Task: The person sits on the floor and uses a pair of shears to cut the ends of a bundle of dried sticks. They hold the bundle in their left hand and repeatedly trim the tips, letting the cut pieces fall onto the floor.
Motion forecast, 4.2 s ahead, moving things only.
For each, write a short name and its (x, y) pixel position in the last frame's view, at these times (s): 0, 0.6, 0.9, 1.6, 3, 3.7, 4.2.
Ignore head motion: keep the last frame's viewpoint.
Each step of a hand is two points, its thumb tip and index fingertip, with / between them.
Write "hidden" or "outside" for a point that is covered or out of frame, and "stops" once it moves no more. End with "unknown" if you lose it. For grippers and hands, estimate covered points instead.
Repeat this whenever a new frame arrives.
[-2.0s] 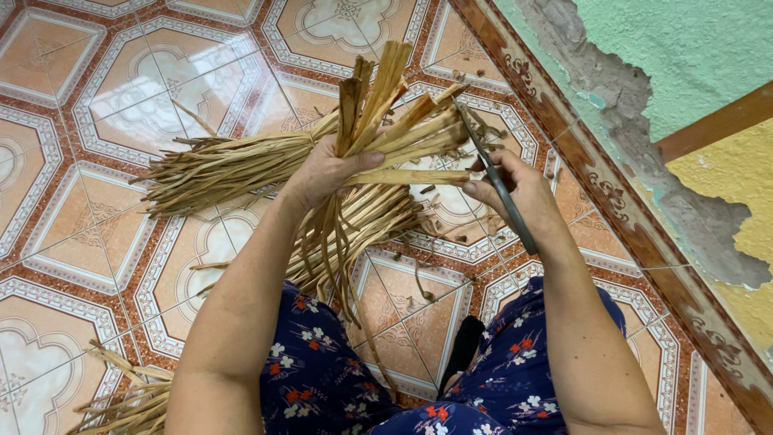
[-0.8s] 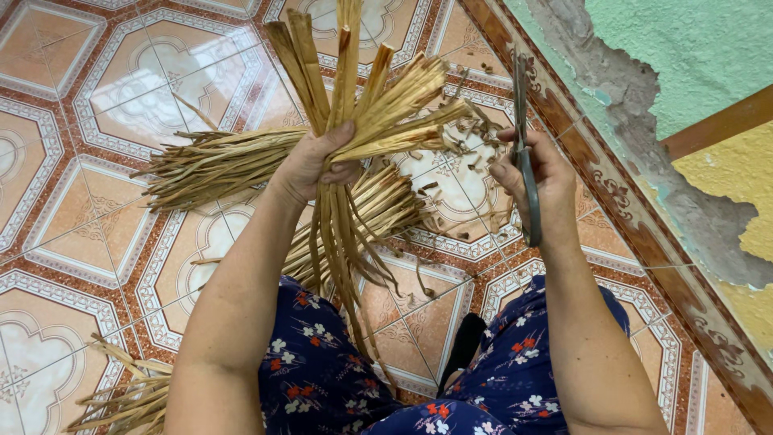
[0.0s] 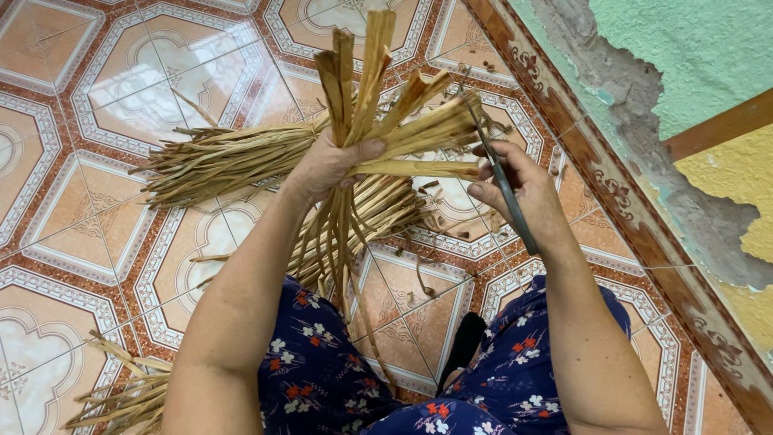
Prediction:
metal shears with dark handles: (498, 169) (495, 163) (530, 143) (517, 155) (488, 168) (497, 152) (521, 150)
bundle of dried sticks: (350, 155) (351, 155) (338, 144) (365, 159) (360, 158) (379, 174) (372, 175)
left hand: (379, 144)/(377, 143) (382, 143)/(379, 146) (354, 123)/(358, 131) (399, 180)/(398, 152) (393, 153)/(380, 117) (402, 200)/(405, 170) (392, 202)/(399, 182)
right hand: (468, 189)/(482, 151) (466, 183)/(481, 164) (499, 153)/(505, 143) (481, 173)/(501, 137) (459, 190)/(478, 171) (480, 177)/(501, 123) (487, 168)/(504, 118)

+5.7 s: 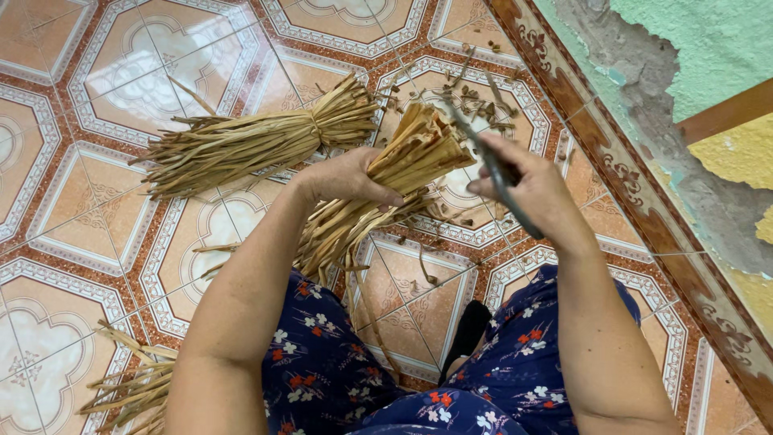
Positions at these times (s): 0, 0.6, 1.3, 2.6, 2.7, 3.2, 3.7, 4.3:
metal shears with dark handles: (490, 163) (544, 125) (470, 204) (449, 178) (480, 156) (506, 141) (514, 140) (512, 144)
bundle of dried sticks: (377, 179) (348, 127) (457, 118) (361, 118) (357, 113) (381, 125) (381, 128) (365, 128)
left hand: (399, 207)/(405, 181) (381, 132)/(377, 115) (497, 132)/(493, 102) (384, 113)/(389, 105) (378, 120)/(383, 108) (387, 133)/(389, 120) (385, 134)/(390, 135) (382, 131)/(384, 139)
right hand: (470, 182)/(485, 129) (499, 146)/(523, 103) (454, 126)/(451, 104) (438, 203)/(442, 163) (455, 185)/(469, 144) (475, 168)/(502, 130) (485, 164)/(509, 133) (483, 167)/(506, 131)

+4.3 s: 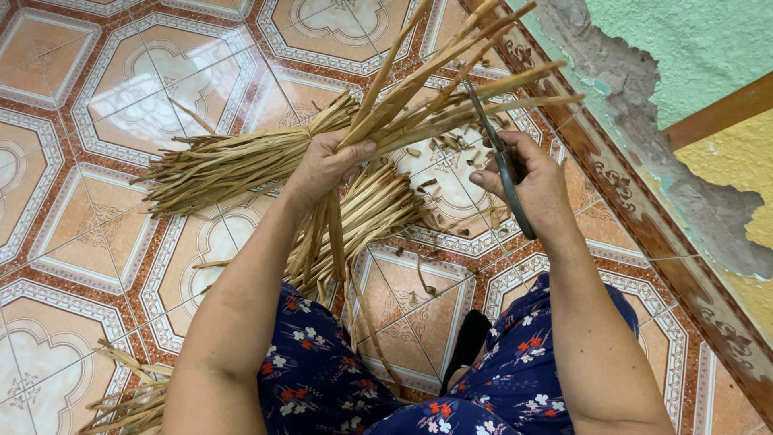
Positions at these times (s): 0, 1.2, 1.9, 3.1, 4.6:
metal shears with dark handles: (499, 155) (517, 150) (484, 170) (468, 170) (524, 137)
bundle of dried sticks: (356, 143) (349, 150) (331, 138) (338, 140) (307, 146)
left hand: (373, 145)/(375, 153) (371, 165)/(378, 154) (355, 136)/(360, 137) (368, 143)/(372, 135) (305, 111)/(321, 130)
right hand: (472, 178)/(493, 142) (488, 166)/(502, 146) (461, 192)/(469, 174) (445, 185)/(453, 178) (496, 144)/(502, 143)

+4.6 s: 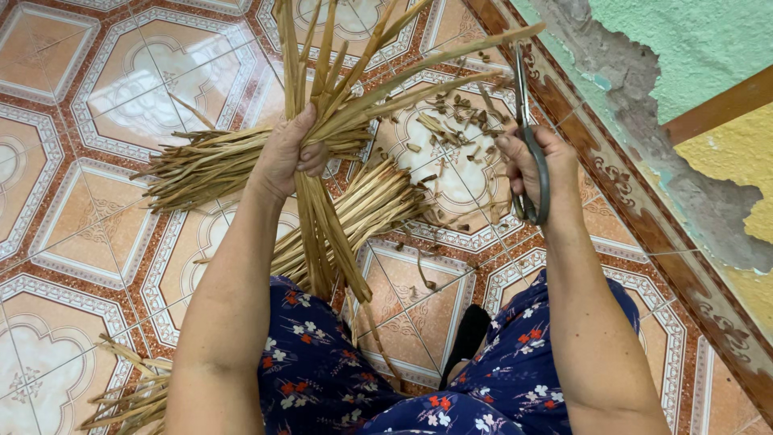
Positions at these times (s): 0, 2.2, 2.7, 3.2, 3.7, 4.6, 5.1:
metal shears with dark handles: (527, 133) (473, 138) (498, 146) (522, 154) (531, 122) (531, 107) (522, 119)
bundle of dried sticks: (308, 139) hidden (133, 394) (199, 372) (181, 374) (181, 374) hidden
bundle of dried sticks: hidden hidden hidden hidden (332, 211) (319, 183) (384, 134)
right hand: (499, 139)/(505, 138) (470, 97)/(450, 108) unknown

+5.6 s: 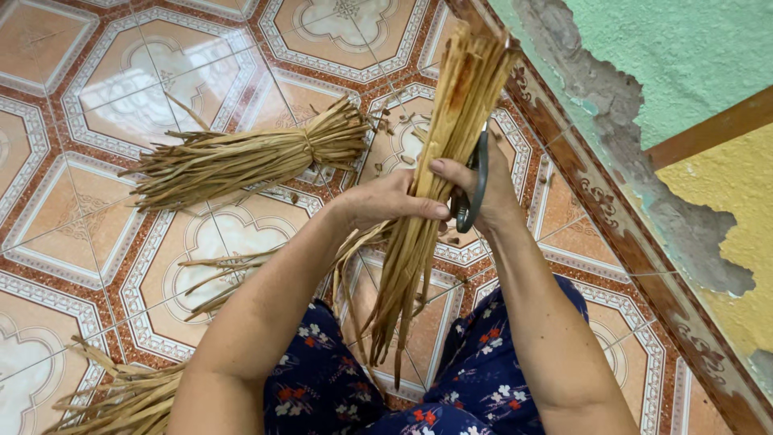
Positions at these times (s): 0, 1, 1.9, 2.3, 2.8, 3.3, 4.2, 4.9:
metal shears with dark handles: (476, 169) (500, 141) (510, 137) (513, 134) (504, 132) (486, 154) (484, 154) (536, 129)
bundle of dried sticks: (429, 193) (352, 155) (328, 209) (312, 174) (351, 142) (318, 129) (337, 130) (395, 167)
left hand: (442, 215)/(446, 201) (381, 153)/(379, 153) (339, 215)/(326, 209) (329, 189)/(327, 190) (368, 132)/(365, 146) (350, 117)/(349, 114) (370, 136)/(369, 133) (406, 161)/(415, 148)
right hand: (435, 163)/(446, 128) (473, 140)/(475, 131) (485, 127)/(483, 122) (488, 126)/(487, 121) (474, 137)/(478, 116) (458, 168)/(469, 140) (457, 169)/(465, 151) (485, 144)/(512, 116)

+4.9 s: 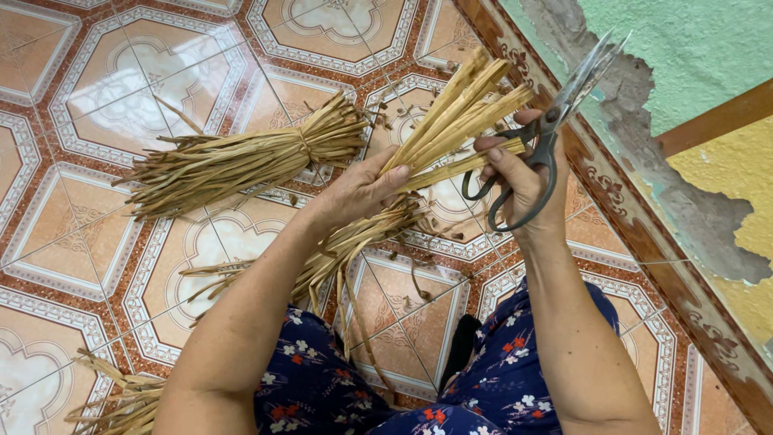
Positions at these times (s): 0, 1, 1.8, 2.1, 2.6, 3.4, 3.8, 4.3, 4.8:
metal shears with dark handles: (547, 130) (493, 160) (504, 151) (473, 174) (478, 172) (474, 168) (482, 169) stops
bundle of dried sticks: (396, 175) (344, 161) (340, 154) (326, 147) (340, 158) (348, 163) (339, 167) stops
left hand: (408, 169)/(417, 152) (372, 167)/(364, 181) (366, 160)/(361, 167) (357, 144)/(354, 150) (368, 163)/(357, 174) (371, 156)/(372, 172) (371, 166)/(376, 161) (374, 173)/(381, 154) (373, 171)/(372, 178)
right hand: (492, 148)/(521, 117) (459, 176)/(479, 138) (469, 167)/(480, 148) (449, 193)/(457, 172) (448, 186)/(460, 172) (445, 186)/(458, 159) (450, 181)/(463, 153) (450, 181)/(465, 156) (449, 182)/(464, 162)

